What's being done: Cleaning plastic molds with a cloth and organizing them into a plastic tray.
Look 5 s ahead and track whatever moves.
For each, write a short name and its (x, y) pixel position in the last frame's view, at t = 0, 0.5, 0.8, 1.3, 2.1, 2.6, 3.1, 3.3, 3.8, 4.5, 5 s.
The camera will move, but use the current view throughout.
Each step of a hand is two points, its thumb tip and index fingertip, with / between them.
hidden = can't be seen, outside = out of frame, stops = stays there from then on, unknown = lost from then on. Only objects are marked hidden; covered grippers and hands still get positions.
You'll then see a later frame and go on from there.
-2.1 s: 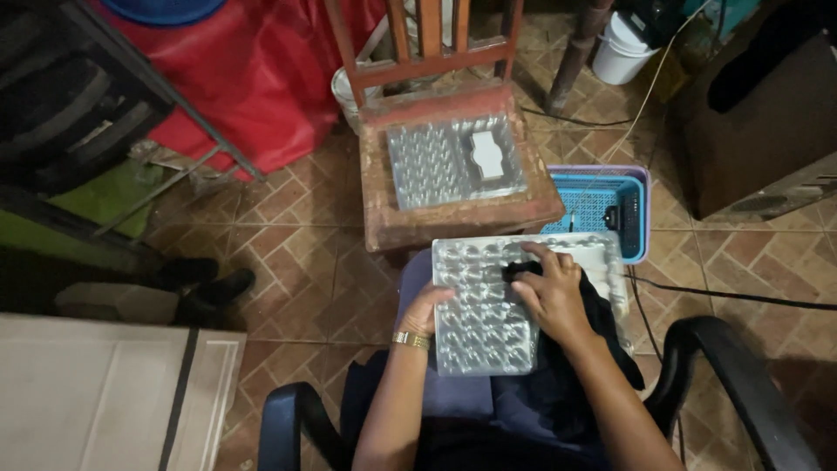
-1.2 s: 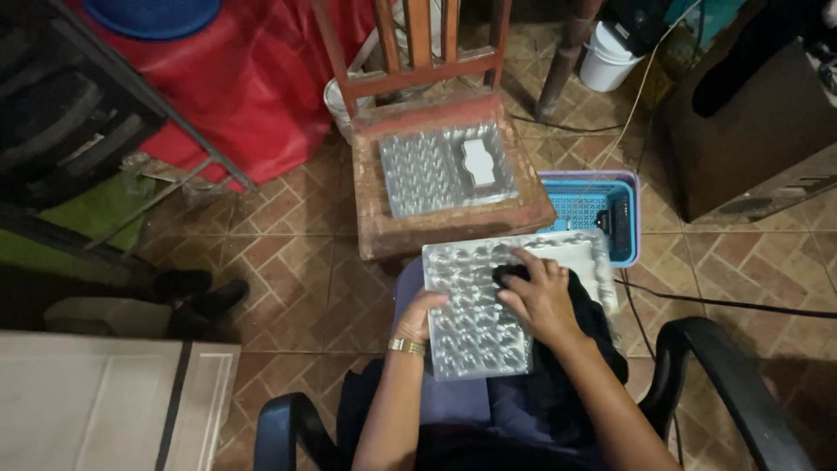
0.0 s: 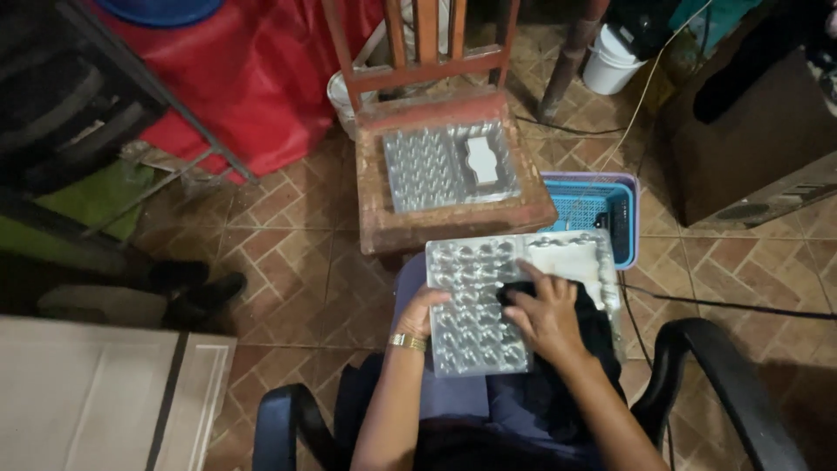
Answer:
black cloth: (582, 340) (583, 337) (583, 335) (577, 332) (571, 334) (564, 337) stops
left hand: (453, 298)/(454, 275) (451, 297)/(452, 274) (451, 296)/(453, 277) (454, 296)/(455, 277) (454, 291)/(457, 267) (447, 287)/(455, 266) (445, 286)/(458, 260) (445, 283)/(458, 262) (446, 286)/(460, 261) (429, 269)/(463, 267) (445, 262)/(456, 272)
right hand: (503, 311)/(511, 299) (502, 315)/(510, 305) (499, 312)/(508, 303) (487, 308)/(494, 302) (476, 311)/(487, 299) (455, 317)/(466, 304) (460, 319)/(470, 305) (456, 316)/(467, 299) (460, 314)/(469, 306) (437, 320)/(448, 305) (459, 304)/(464, 308)

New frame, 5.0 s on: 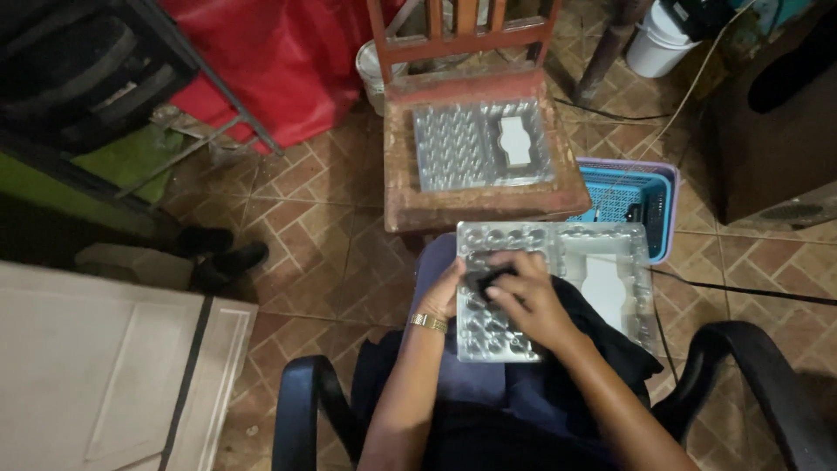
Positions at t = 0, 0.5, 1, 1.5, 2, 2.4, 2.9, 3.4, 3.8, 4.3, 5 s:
clear plastic hinged egg tray: (555, 292) (554, 296) (553, 294) (550, 293) (551, 292) (552, 291) (551, 295) (550, 292) (549, 288) (545, 291) (535, 287)
black cloth: (591, 335) (587, 338) (585, 337) (602, 347) (596, 339) (596, 337) (601, 341) (607, 346) (605, 341) (602, 338) (599, 336)
left hand: (474, 247)/(484, 258) (469, 254)/(484, 260) (476, 253)/(481, 251) (473, 254)/(485, 255) (477, 256)/(483, 257) (477, 259)/(483, 260) (476, 264)/(480, 260) (473, 260)/(479, 261) (471, 256)/(481, 258) (464, 261)/(474, 263) (459, 261)/(468, 262)
right hand: (485, 292)/(489, 296) (467, 320)/(481, 310) (468, 323)/(479, 315) (518, 326)/(501, 314) (477, 324)/(493, 308) (481, 325)/(492, 306) (494, 323)/(501, 320) (507, 321)/(515, 309) (502, 322)/(514, 307) (508, 311)/(515, 309) (510, 309)/(523, 299)

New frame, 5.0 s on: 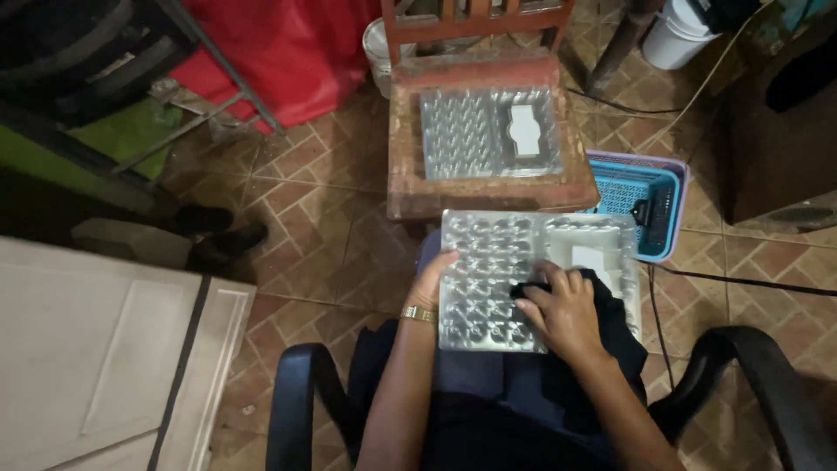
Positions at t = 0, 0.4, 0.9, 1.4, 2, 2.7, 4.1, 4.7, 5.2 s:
black cloth: (603, 335) (598, 337) (601, 342) (602, 341) (605, 343) (601, 346) stops
right hand: (513, 304)/(526, 294) (510, 307)/(520, 296) (512, 330)/(517, 317) (513, 337)/(520, 323) (511, 338)/(520, 325) (502, 330)/(507, 321) (475, 339)/(492, 331) (474, 344)/(487, 328) (479, 335)/(495, 325)

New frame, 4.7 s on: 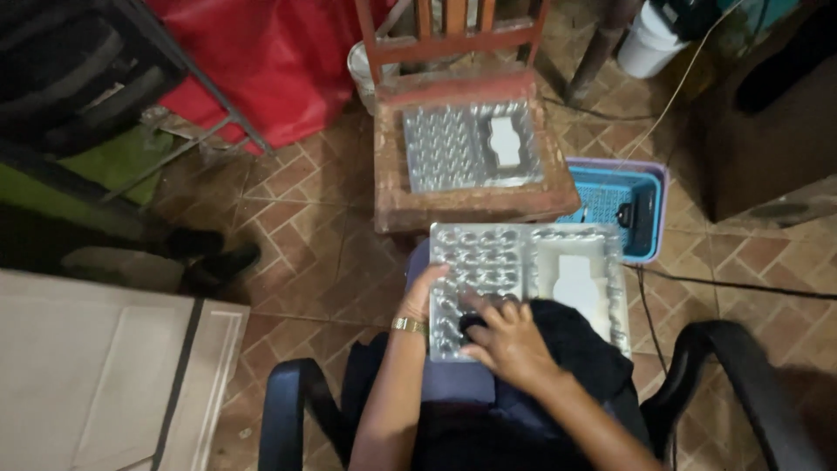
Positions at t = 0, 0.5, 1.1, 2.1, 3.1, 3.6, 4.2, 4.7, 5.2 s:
black cloth: (573, 348) (578, 345) (571, 349) (565, 353) (543, 371) (548, 401) (556, 393) (573, 364) (571, 372)
right hand: (461, 351)/(473, 335) (465, 342)/(480, 331) (464, 334)/(470, 334) (438, 355)/(452, 339) (542, 367)/(541, 371) (497, 386)/(489, 357) (470, 377)/(455, 345) (606, 317)/(601, 320) (601, 352)/(614, 368)

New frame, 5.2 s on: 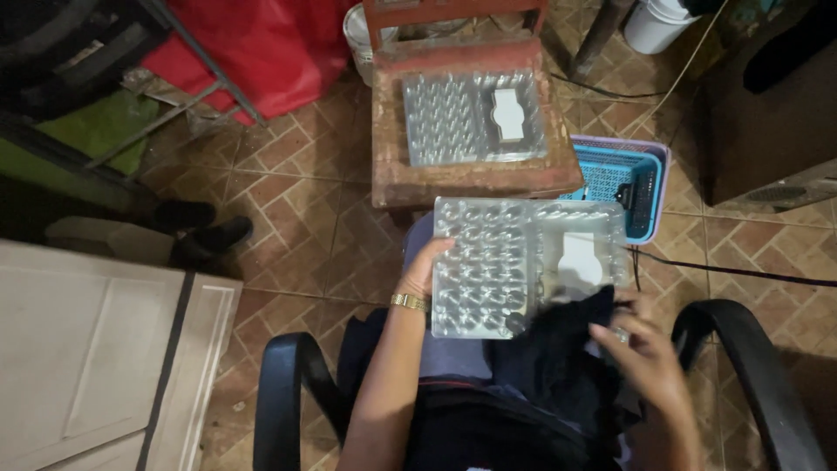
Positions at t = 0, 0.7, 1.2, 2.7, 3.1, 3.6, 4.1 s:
black cloth: (565, 348) (558, 371) (555, 371) (566, 369) (573, 372) stops
right hand: (596, 330)/(608, 345) (466, 351)/(457, 316) (457, 348)/(452, 330) (477, 354)/(464, 320) (488, 355)/(471, 329) (491, 357)/(485, 319) (507, 349)/(488, 320)

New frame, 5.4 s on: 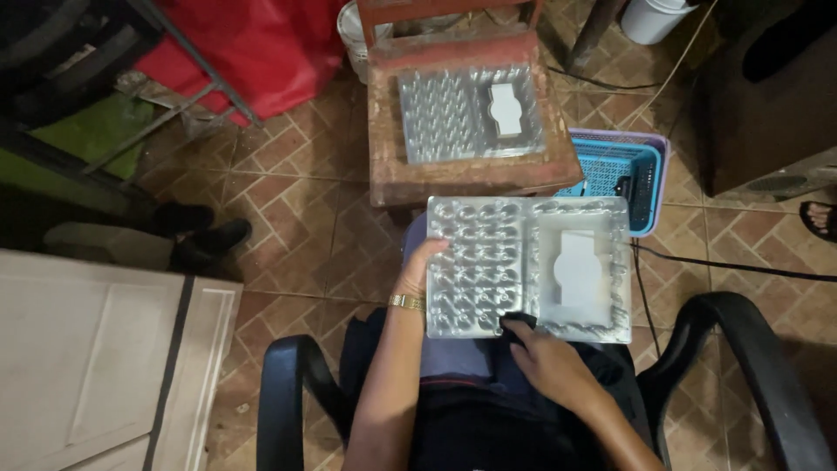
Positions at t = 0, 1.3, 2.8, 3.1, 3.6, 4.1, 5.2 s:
black cloth: (585, 368) (584, 368) (585, 374) (558, 341) (560, 345) (572, 372) (562, 373)
right hand: (514, 349)/(505, 320) (515, 354)/(505, 323) (522, 369)/(526, 326) (517, 287)/(524, 258) (511, 297)/(525, 274) (505, 379)/(509, 329) (479, 383)/(477, 329)

